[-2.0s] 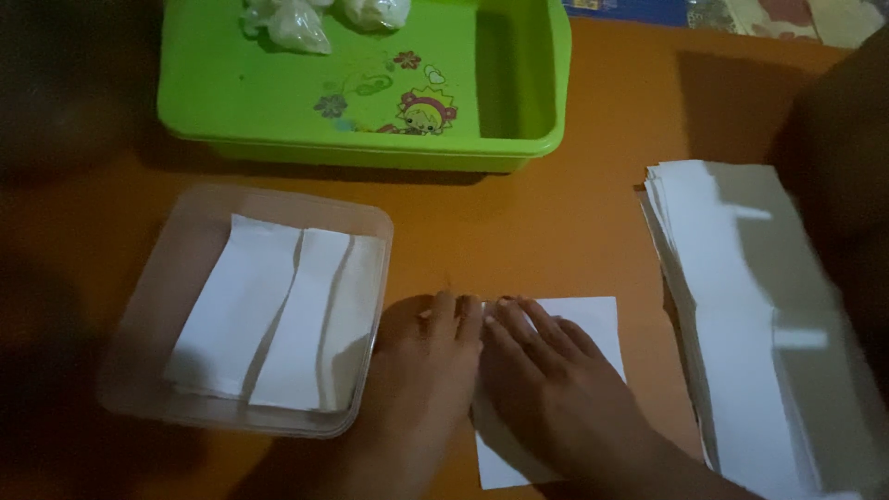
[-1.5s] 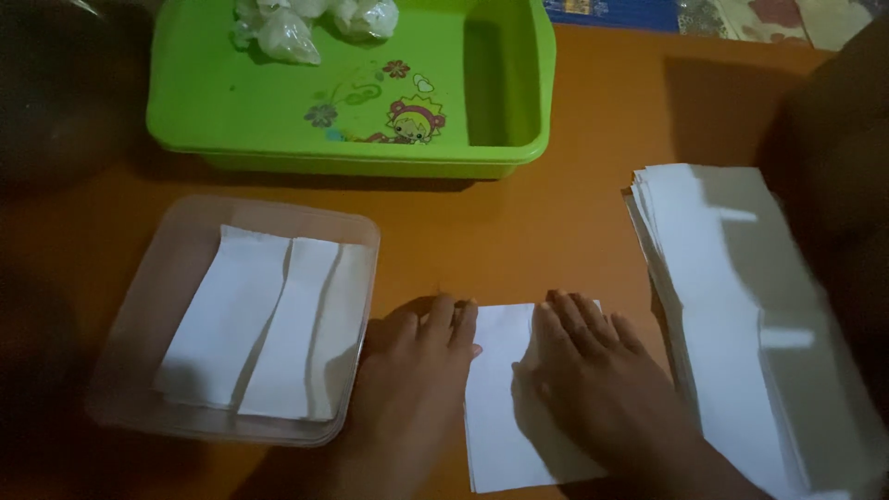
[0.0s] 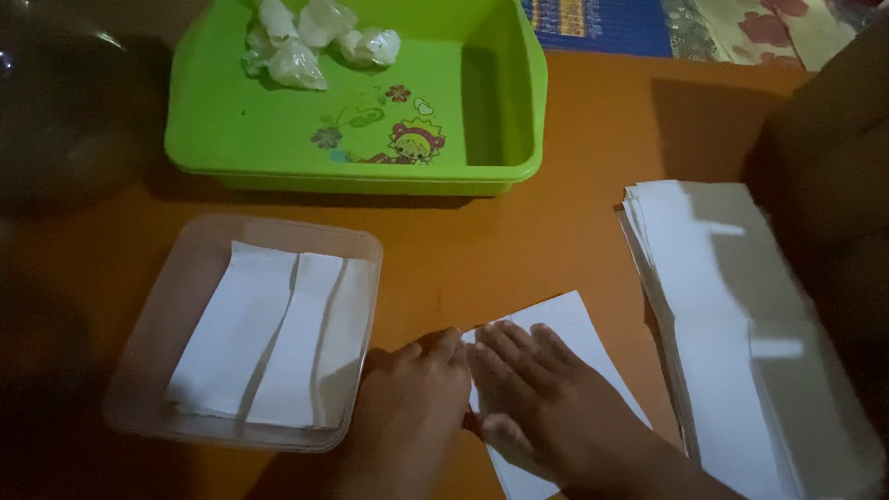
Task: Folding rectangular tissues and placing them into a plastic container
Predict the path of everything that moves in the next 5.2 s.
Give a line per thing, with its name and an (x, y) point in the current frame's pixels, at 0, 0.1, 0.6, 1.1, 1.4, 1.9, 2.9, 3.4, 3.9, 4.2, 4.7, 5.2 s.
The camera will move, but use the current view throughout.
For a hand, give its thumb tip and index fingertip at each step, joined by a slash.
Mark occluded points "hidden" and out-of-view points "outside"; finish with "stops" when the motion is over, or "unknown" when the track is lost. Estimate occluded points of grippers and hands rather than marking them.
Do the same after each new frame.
left hand: (456, 401)/(452, 374) (451, 397)/(446, 366) (433, 374)/(439, 377) (448, 384)/(447, 369) (447, 378)/(447, 372) (437, 379)/(442, 374) (466, 373)/(443, 366) (466, 374)/(445, 359) (466, 372)/(444, 372) (466, 372)/(443, 369) (499, 367)/(496, 315) (509, 381)/(499, 309)
right hand: (484, 421)/(474, 349) (490, 414)/(483, 342) (531, 366)/(543, 301) (507, 394)/(499, 316) (478, 420)/(475, 347) (530, 374)/(533, 302) (522, 381)/(526, 313) (543, 344)/(559, 289) (513, 380)/(516, 311) (539, 356)/(566, 295) (559, 375)/(554, 335) (562, 362)/(548, 312)

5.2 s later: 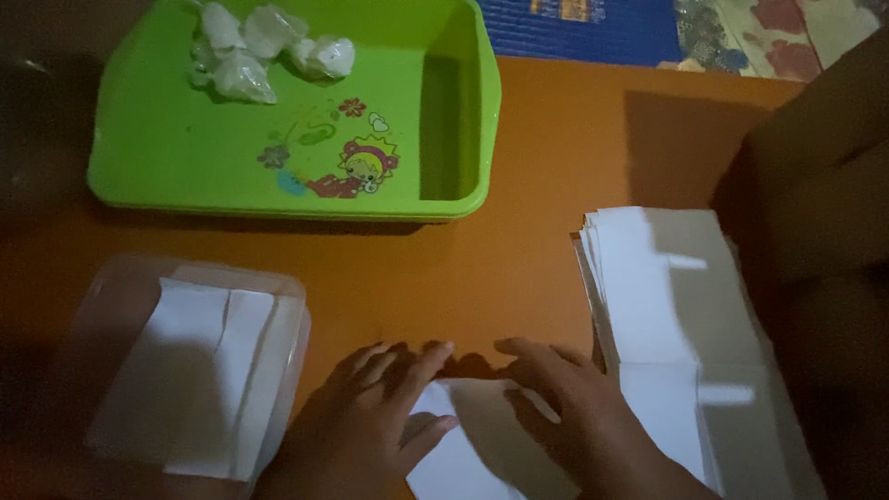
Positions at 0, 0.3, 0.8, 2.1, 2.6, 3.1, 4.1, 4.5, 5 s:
white rectangular tissue: (489, 444) (491, 430) (487, 378) (489, 370) (484, 383) (492, 392) (493, 402) (488, 392) (484, 391)
left hand: (452, 423)/(446, 346) (441, 406)/(443, 353) (405, 373)/(393, 340) (419, 371)/(411, 346) (416, 367)/(412, 355) (424, 390)/(422, 378) (422, 381)/(418, 362) (421, 383)/(413, 378) (414, 378)/(406, 383)
right hand: (512, 400)/(499, 348) (509, 399)/(503, 332) (551, 418)/(551, 340) (559, 396)/(579, 335) (555, 394)/(566, 366) (558, 392)/(559, 362) (580, 389)/(592, 345) (573, 398)/(595, 344) (576, 401)/(579, 339)

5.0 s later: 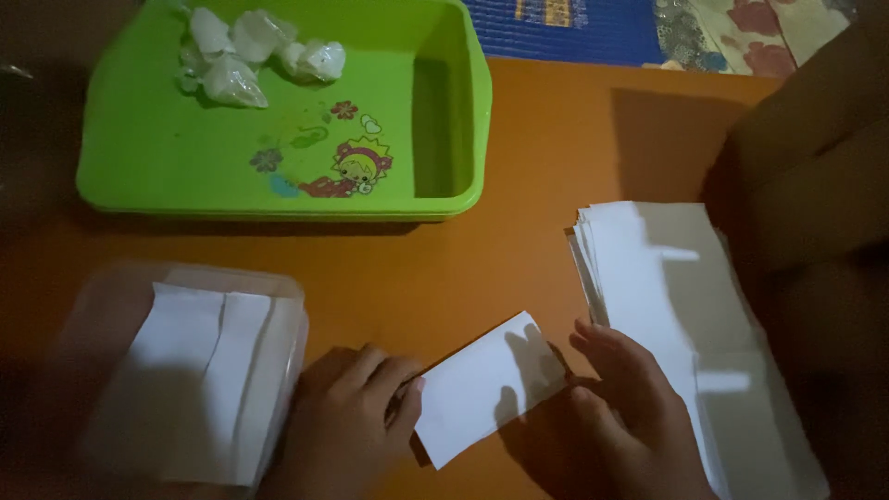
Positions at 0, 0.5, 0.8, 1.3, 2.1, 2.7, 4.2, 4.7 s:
left hand: (415, 377)/(408, 383) (419, 391)/(399, 410) (405, 407)/(401, 409) (433, 420)/(402, 408) (435, 434)/(398, 406) (436, 435)/(396, 400) (435, 437)/(394, 403) (434, 434)/(398, 397)
right hand: (578, 393)/(578, 333) (446, 468)/(456, 399) (421, 433)/(431, 400) (448, 436)/(447, 375) (485, 376)/(500, 350) (474, 370)/(460, 357) (457, 418)/(441, 366) (490, 373)/(487, 333)

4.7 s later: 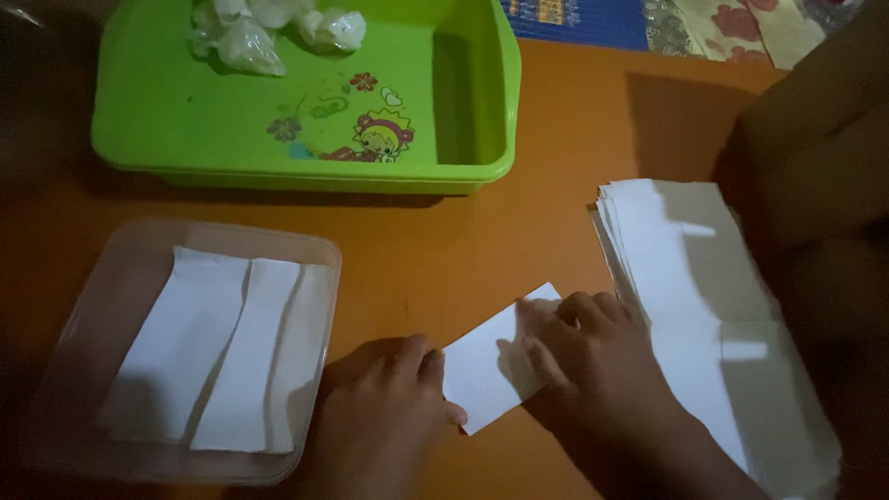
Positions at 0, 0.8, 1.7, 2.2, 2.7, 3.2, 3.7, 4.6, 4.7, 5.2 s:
white rectangular tissue: (508, 357) (508, 359) (507, 357) (506, 358) (507, 358) (506, 358) (507, 367) (517, 382) (526, 376) (554, 365)
left hand: (457, 411)/(422, 373) (460, 421)/(419, 379) (455, 421)/(423, 373) (456, 420)/(422, 376) (457, 415)/(420, 377) (455, 418)/(422, 375) (455, 420)/(448, 351) (475, 375)/(476, 334) (472, 372)/(477, 349) (486, 389)/(508, 339)
right hand: (524, 343)/(519, 305) (493, 387)/(474, 339) (505, 360)/(496, 306) (500, 371)/(495, 319) (545, 335)/(548, 281) (535, 336)/(522, 299) (523, 333)/(510, 308) (543, 365)/(559, 333) (527, 376)/(571, 325) (601, 317)/(605, 292)

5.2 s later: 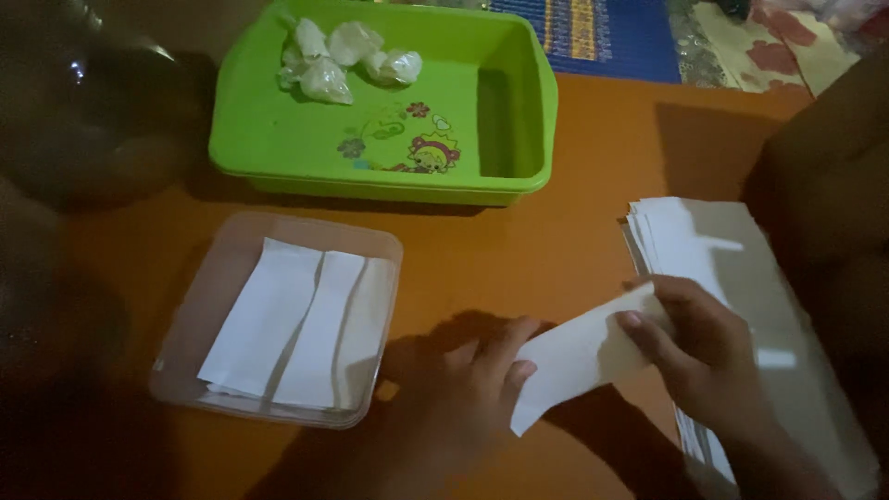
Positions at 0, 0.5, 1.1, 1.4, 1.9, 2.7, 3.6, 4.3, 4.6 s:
white rectangular tissue: (583, 353) (484, 358) (334, 318) (330, 325) (325, 334) (331, 328) (323, 328) stops
left hand: (521, 368)/(542, 324) (422, 381)/(436, 331) (317, 356)/(319, 272) (325, 364)/(319, 305) (330, 352)/(302, 341) (376, 432)/(326, 442) (381, 399)/(364, 400) (515, 390)/(450, 422) (531, 356)/(482, 377)
right hand: (628, 319)/(633, 296) (557, 289)/(565, 254) (355, 255)/(350, 203) (352, 273)/(328, 216) (371, 282)/(332, 233) (387, 292)/(379, 301) (355, 326)/(361, 314) (570, 365)/(614, 403) (600, 348)/(642, 392)

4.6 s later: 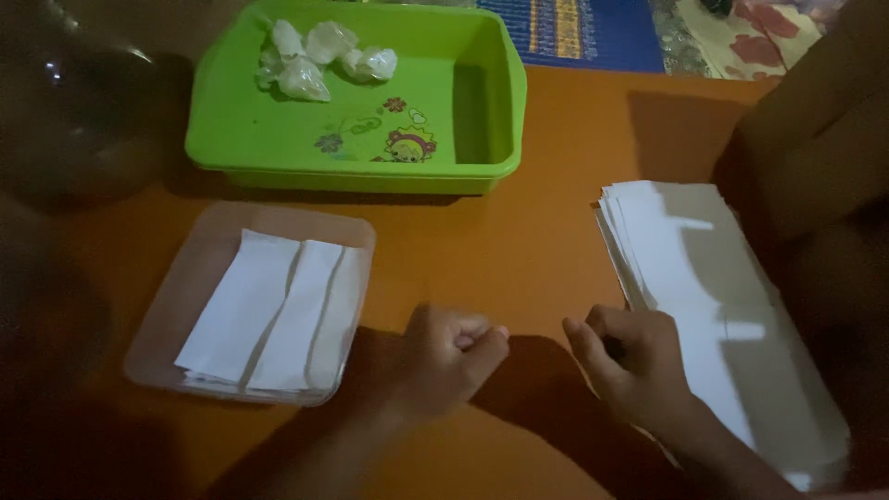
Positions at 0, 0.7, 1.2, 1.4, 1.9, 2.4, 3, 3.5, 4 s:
left hand: (501, 332)/(453, 353) (492, 336)/(443, 353) (491, 342)/(441, 356) (489, 344)/(438, 354) (487, 348)/(438, 357) (485, 346)/(439, 357) (487, 345)/(435, 357) (536, 373)/(478, 390) (638, 367)/(592, 378)
right hand: (570, 323)/(610, 363) (550, 341)/(587, 376) (560, 344)/(594, 381) (564, 339)/(600, 378) (570, 344)/(607, 380) (568, 344)/(603, 382) (566, 343)/(608, 381) (583, 364)/(623, 400) (823, 300)/(805, 330)

